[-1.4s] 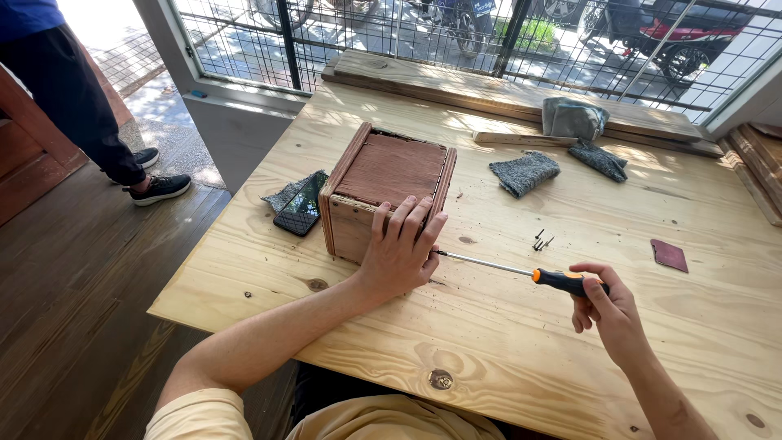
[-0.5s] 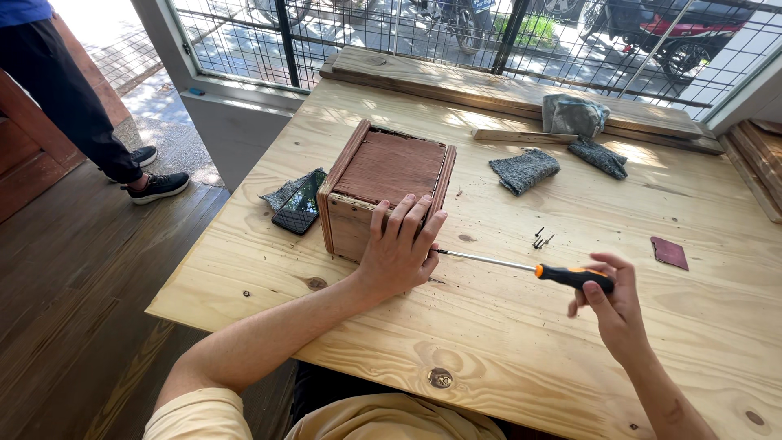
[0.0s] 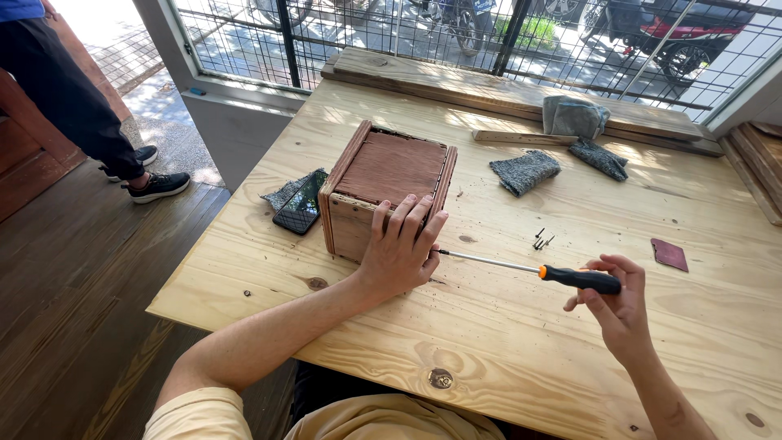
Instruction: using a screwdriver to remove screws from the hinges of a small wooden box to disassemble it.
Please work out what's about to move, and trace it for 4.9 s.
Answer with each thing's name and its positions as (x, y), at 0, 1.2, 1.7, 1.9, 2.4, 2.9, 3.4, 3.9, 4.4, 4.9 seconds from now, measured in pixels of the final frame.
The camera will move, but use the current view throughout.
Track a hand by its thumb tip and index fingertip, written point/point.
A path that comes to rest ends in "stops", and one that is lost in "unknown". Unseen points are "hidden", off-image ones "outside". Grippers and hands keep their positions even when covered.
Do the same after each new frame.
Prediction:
black and orange screwdriver: (542, 273) (544, 272) (544, 274) (545, 273) (543, 275) (539, 271) (503, 310) (502, 323) stops
left hand: (431, 244)/(442, 214) (430, 244)/(442, 213) (431, 247)/(446, 220) (431, 246)/(450, 227) (430, 246)/(444, 226) (436, 250)/(442, 240) (444, 261)/(439, 258) (507, 246)/(514, 242) (531, 224)/(538, 231) (527, 224)/(533, 228)
right hand: (589, 292)/(606, 261) (586, 291)/(597, 270) (597, 287)/(595, 264) (604, 277)/(590, 267) (595, 293)/(590, 269) (584, 298)/(589, 269) (541, 301)/(543, 288) (526, 350)/(519, 322) (527, 350)/(522, 322) (534, 361)/(537, 335)

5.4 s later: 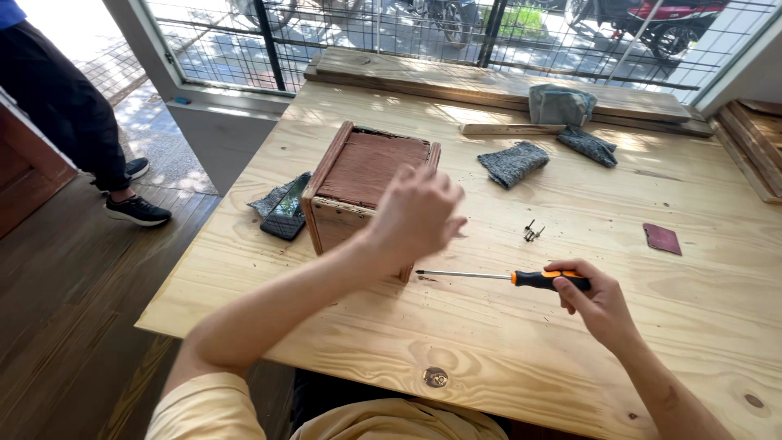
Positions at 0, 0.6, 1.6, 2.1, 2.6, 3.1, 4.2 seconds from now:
black and orange screwdriver: (514, 277) (528, 250) (522, 257) (520, 258) (522, 256) (519, 259) (526, 255)
left hand: (460, 225)/(450, 201) (429, 201)/(428, 167) (418, 241)/(431, 212) stops
right hand: (558, 280)/(550, 266) (579, 249)/(569, 244) (572, 263)/(567, 250) (573, 262)/(574, 245) (563, 270)/(568, 246) (576, 258)/(562, 246) (572, 267)/(583, 237)

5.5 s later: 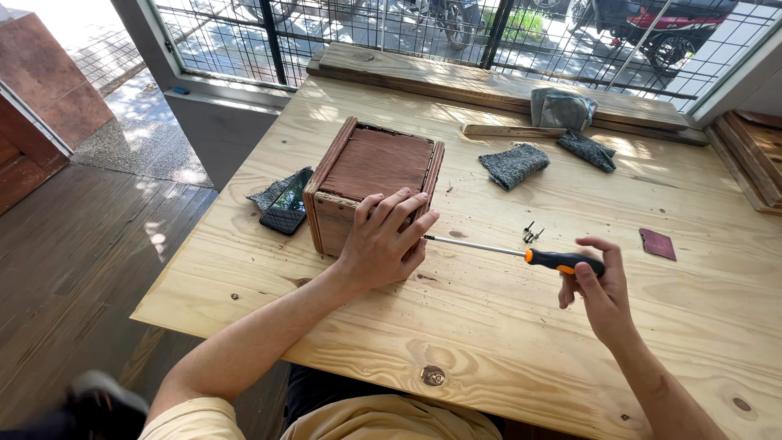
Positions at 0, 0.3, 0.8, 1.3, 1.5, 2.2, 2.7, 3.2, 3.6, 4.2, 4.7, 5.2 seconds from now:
black and orange screwdriver: (529, 255) (531, 256) (532, 259) (533, 258) (533, 256) (534, 255) (535, 257) (537, 256) (535, 257) (532, 259) (505, 289) (485, 298)
left hand: (422, 241)/(439, 211) (422, 240)/(439, 212) (424, 239)/(437, 224) (424, 238)/(436, 222) (423, 238)/(436, 223) (423, 239)/(435, 223) (422, 240)/(436, 223) (425, 241)/(435, 225) (424, 240)/(430, 231) (425, 240)/(432, 234) (436, 241)/(444, 241) (522, 245)/(534, 242)
right hand: (584, 267)/(581, 245) (589, 266)/(583, 243) (591, 267)/(598, 242) (578, 280)/(605, 241) (584, 273)/(605, 242) (586, 267)/(596, 245) (580, 275)/(599, 243) (584, 270)/(591, 245) (582, 268)/(583, 242) (571, 268)/(574, 244) (536, 281)/(540, 271) (520, 297)/(514, 289)

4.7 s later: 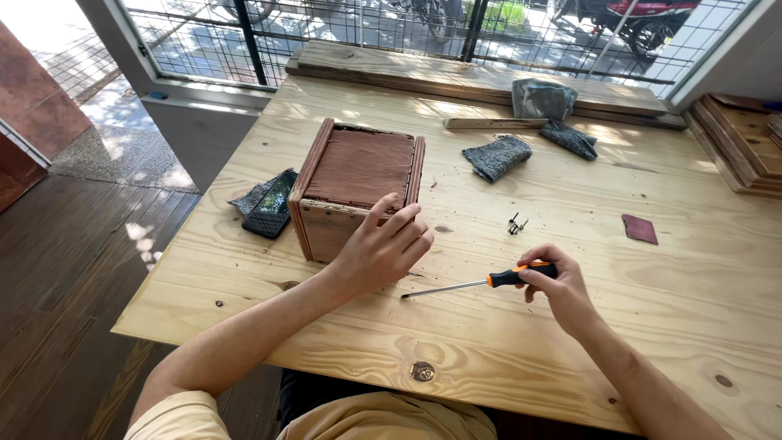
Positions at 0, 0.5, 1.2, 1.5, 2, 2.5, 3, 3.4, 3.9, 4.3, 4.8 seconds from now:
small wooden box: (357, 189) (357, 189) (357, 189) (357, 189) (364, 200) (360, 208) (331, 257) (337, 261) (370, 189) stops
black and orange screwdriver: (491, 281) (472, 291) (473, 290) (472, 291) (469, 293) (475, 305) (510, 279) (514, 262) (513, 265) (508, 265) (502, 275)
left hand: (418, 237)/(426, 237) (507, 237)/(518, 234) (528, 225)/(536, 226) (526, 234)/(540, 226) (438, 163)/(402, 134) (440, 203)/(399, 145) (416, 289)/(351, 225) (420, 338)/(373, 301) (429, 235)/(407, 190) (424, 231)/(404, 187) (419, 232)/(408, 184)
right hand: (521, 272)/(524, 262) (506, 289)/(500, 281) (502, 286)/(496, 279) (504, 287)/(496, 280) (498, 297)/(490, 284) (504, 312)/(493, 299) (545, 286)/(533, 279) (541, 276)/(534, 264) (532, 276)/(534, 266) (526, 275)/(532, 269) (522, 289)/(522, 270)

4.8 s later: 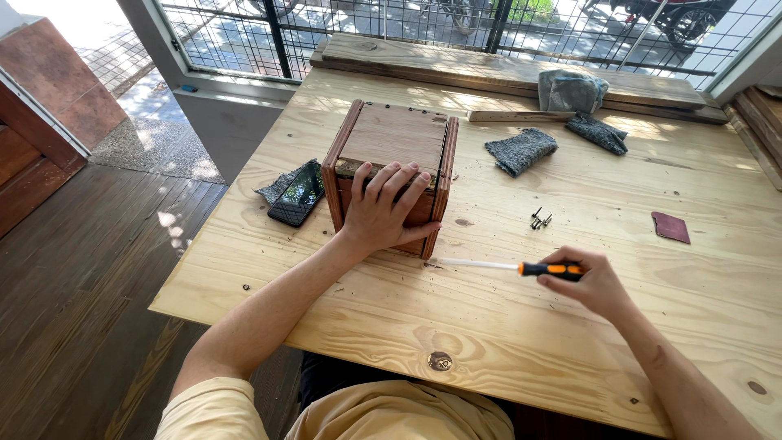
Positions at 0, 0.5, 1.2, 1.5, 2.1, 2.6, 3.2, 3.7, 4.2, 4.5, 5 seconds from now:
black and orange screwdriver: (522, 269) (531, 259) (528, 261) (528, 261) (527, 256) (520, 256) (517, 248) stops
left hand: (439, 223)/(429, 175) (443, 228)/(430, 176) (442, 228)/(429, 175) (441, 228)/(429, 176) (440, 227)/(429, 175) (434, 226)/(421, 172) (432, 228)/(415, 168) stops
right hand: (543, 284)/(543, 265) (551, 275)/(555, 256) (551, 278)/(554, 261) (552, 273)/(553, 261) (573, 245)/(558, 233) (568, 248)/(562, 240) (558, 262)/(564, 236) (564, 251)/(557, 239) (558, 254)/(561, 237) (555, 259)/(565, 236) (563, 250)/(559, 237)

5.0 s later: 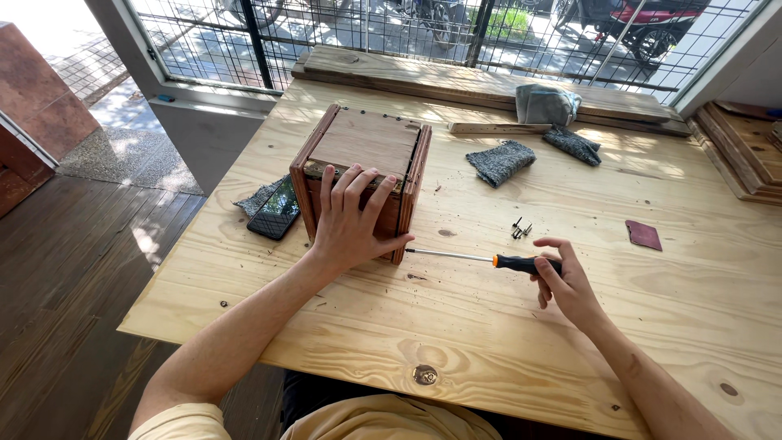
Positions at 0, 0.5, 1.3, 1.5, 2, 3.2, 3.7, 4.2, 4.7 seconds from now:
left hand: (409, 231)/(394, 175) (408, 231)/(394, 176) (408, 232)/(395, 176) (408, 231)/(396, 175) (408, 232)/(395, 176) (407, 232)/(394, 176) (407, 232)/(394, 176) (413, 231)/(405, 180) (410, 232)/(409, 184)

